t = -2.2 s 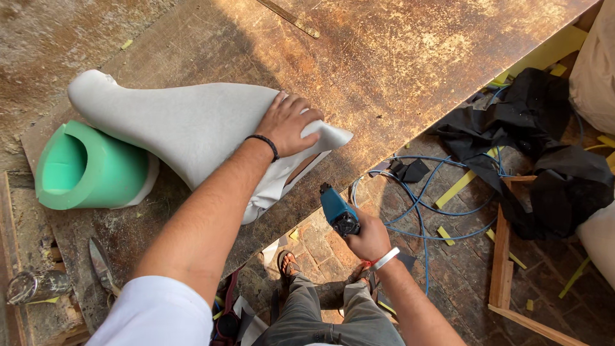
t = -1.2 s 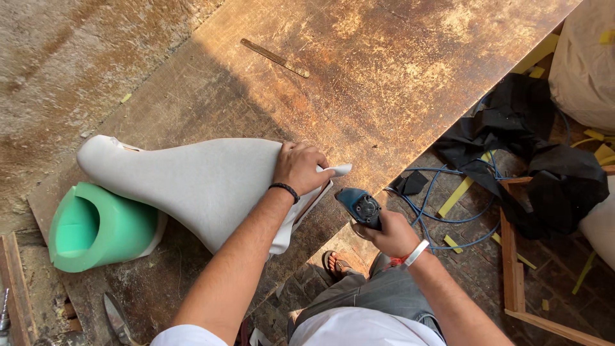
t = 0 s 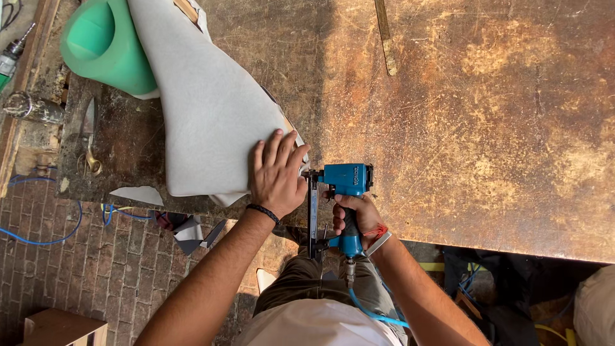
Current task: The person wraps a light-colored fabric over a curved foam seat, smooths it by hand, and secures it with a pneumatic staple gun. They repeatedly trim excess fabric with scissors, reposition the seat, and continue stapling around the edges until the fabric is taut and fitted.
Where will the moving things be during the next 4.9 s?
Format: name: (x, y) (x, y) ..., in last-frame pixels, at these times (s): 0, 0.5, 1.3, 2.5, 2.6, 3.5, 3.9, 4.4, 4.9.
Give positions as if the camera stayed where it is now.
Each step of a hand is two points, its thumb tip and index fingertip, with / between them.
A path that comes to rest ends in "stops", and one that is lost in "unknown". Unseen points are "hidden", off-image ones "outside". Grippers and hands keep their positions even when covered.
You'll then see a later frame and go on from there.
light grey upholstered seat: (209, 106) (203, 97) (207, 100) (225, 95) (240, 98) (184, 80) (223, 89) (206, 87) (173, 86)
blue pneumatic staple gun: (344, 192) (343, 180) (346, 184) (395, 177) stops
left hand: (297, 177)/(303, 145) (299, 177)/(304, 142) (303, 167)/(297, 133) (198, 168)/(224, 165) (208, 162)/(230, 158) (189, 118)/(209, 97) (217, 53)/(211, 22) (151, 99)/(167, 84) (171, 158)/(187, 149)
right hand: (336, 196)/(326, 196) (335, 186)/(325, 188) (337, 194)/(331, 196) (265, 141)/(307, 103) (281, 140)/(322, 103) (204, 122)/(204, 104) (208, 55)/(211, 33) (196, 32)/(203, 7) (165, 107)/(182, 84)

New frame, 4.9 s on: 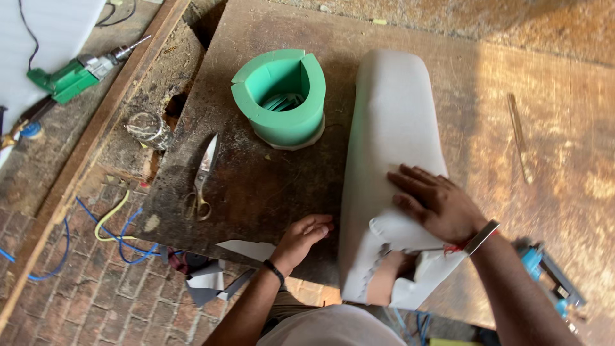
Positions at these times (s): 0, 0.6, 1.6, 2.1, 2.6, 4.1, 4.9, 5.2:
light grey upholstered seat: (396, 173) (398, 200) (408, 190) stops
large brass-handled scissors: (202, 180) (210, 181) (380, 306) (402, 339) outside (386, 322) (392, 309) (399, 304)
left hand: (325, 227)/(331, 217) (224, 205)/(203, 187) (387, 327)/(387, 304) outside/(397, 343) outside (384, 271)/(373, 269) (382, 276)/(365, 277) (384, 286)/(365, 289)
right hand: (399, 195)/(395, 171) (377, 232)/(390, 215) outside/(366, 332) outside outside outside (385, 339)/(387, 343) (395, 333)/(393, 335)

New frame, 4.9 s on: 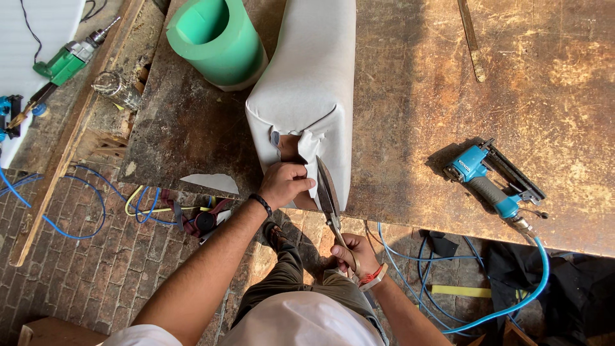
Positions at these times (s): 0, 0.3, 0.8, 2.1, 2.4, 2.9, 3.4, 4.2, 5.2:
large brass-handled scissors: (332, 216) (336, 210) (349, 199) (346, 171) (351, 166) (361, 161) (362, 162) (338, 156) (226, 183)
trimmed strip of grey fabric: (310, 165) (311, 168) (311, 171) (294, 147) (300, 151) (307, 156) (305, 153) (303, 155) (178, 270)
left hand: (313, 182)/(299, 185) (313, 189)/(295, 193) (317, 201)/(299, 203) (290, 148)/(255, 137) (292, 129)/(288, 131) (295, 131)/(294, 134) (295, 133)/(293, 139) (293, 135)/(294, 142) (166, 256)/(165, 248)
right hand: (332, 248)/(339, 255) (338, 240)/(343, 247) (358, 234)/(363, 239) (370, 196)/(379, 205) (373, 188)/(385, 198) (391, 176)/(401, 190) (394, 173)/(401, 189) (360, 178)/(370, 184) (247, 201)/(261, 210)

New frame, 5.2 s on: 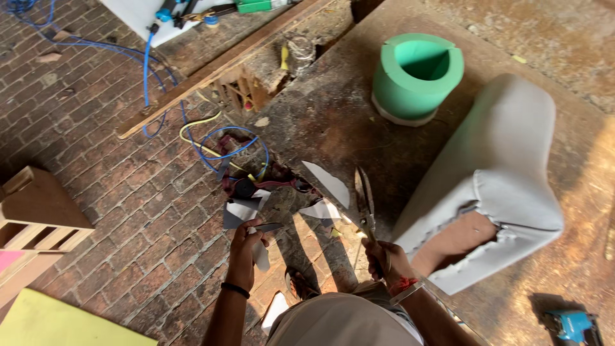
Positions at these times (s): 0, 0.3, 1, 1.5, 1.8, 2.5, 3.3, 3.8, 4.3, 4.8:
light grey upholstered seat: (490, 183) (490, 183) (490, 183) (490, 183) (490, 183) (490, 183) (490, 183) (493, 202) (492, 199) (494, 183)
large brass-handled scissors: (368, 219) (344, 195) (340, 97) (343, 108) stops
left hand: (259, 234)/(260, 226) (229, 224)/(235, 233) (202, 166)/(203, 174) (224, 133)/(225, 137) (229, 131)/(230, 137) (286, 192)/(290, 196) (364, 288)/(365, 285) (459, 220)/(464, 184) (487, 223)/(494, 196) (485, 186)/(489, 172)
right hand: (364, 240)/(369, 255) (345, 215)/(348, 227) (341, 134)/(350, 119) (319, 169)/(322, 168) (309, 193)/(314, 194) (297, 324)/(310, 326) outside outside (513, 271)/(546, 254) (505, 209)/(498, 181)

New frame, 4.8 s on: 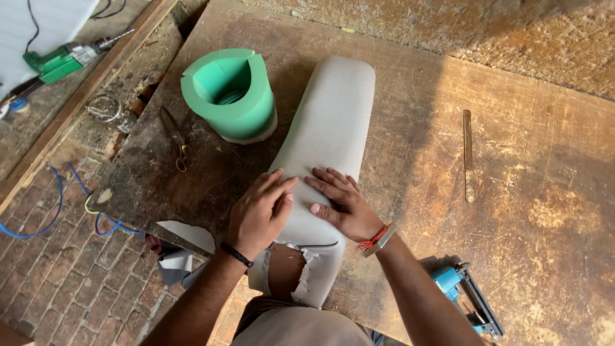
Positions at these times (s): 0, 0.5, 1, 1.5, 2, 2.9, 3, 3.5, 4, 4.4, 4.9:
light grey upholstered seat: (322, 173) (314, 173) (329, 194) (337, 188) (320, 172) (312, 183) (315, 192) (328, 190) (322, 200) (320, 201) (331, 208)
left hand: (286, 194)/(291, 176) (292, 197)/(294, 169) (333, 150)/(329, 117) (338, 125)/(331, 96) (300, 182)/(304, 161) (232, 211)/(240, 204) (223, 226)/(232, 218) (215, 254)/(226, 244) (238, 220)/(249, 212) (220, 242)/(232, 244) (210, 288)/(233, 290)
right hand: (311, 210)/(307, 179) (305, 152)/(309, 129) (333, 129)/(342, 111) (341, 117)/(352, 101) (331, 161)/(323, 145) (289, 261)/(280, 224) (273, 296)/(265, 244) (249, 333)/(235, 291) (280, 274)/(270, 243) (299, 196)/(295, 177) (345, 90)/(355, 87)

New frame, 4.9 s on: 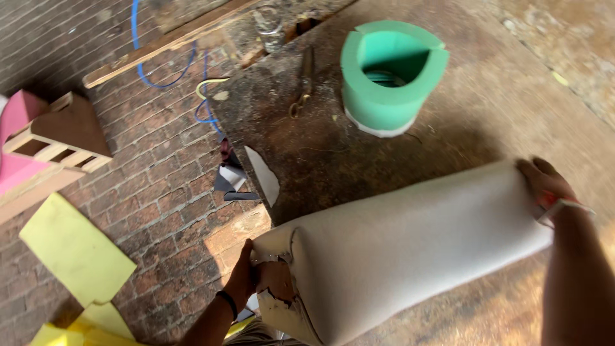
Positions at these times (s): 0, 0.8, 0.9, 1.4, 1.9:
light grey upholstered seat: (394, 250) (213, 263) (186, 262) (123, 260) (57, 239)
left hand: (249, 242)/(263, 253) (32, 338)/(68, 323) outside outside outside
right hand: (519, 160)/(530, 160) (304, 134)/(328, 146) (256, 128)/(285, 137) (152, 121)/(187, 114) (103, 119)/(131, 134)

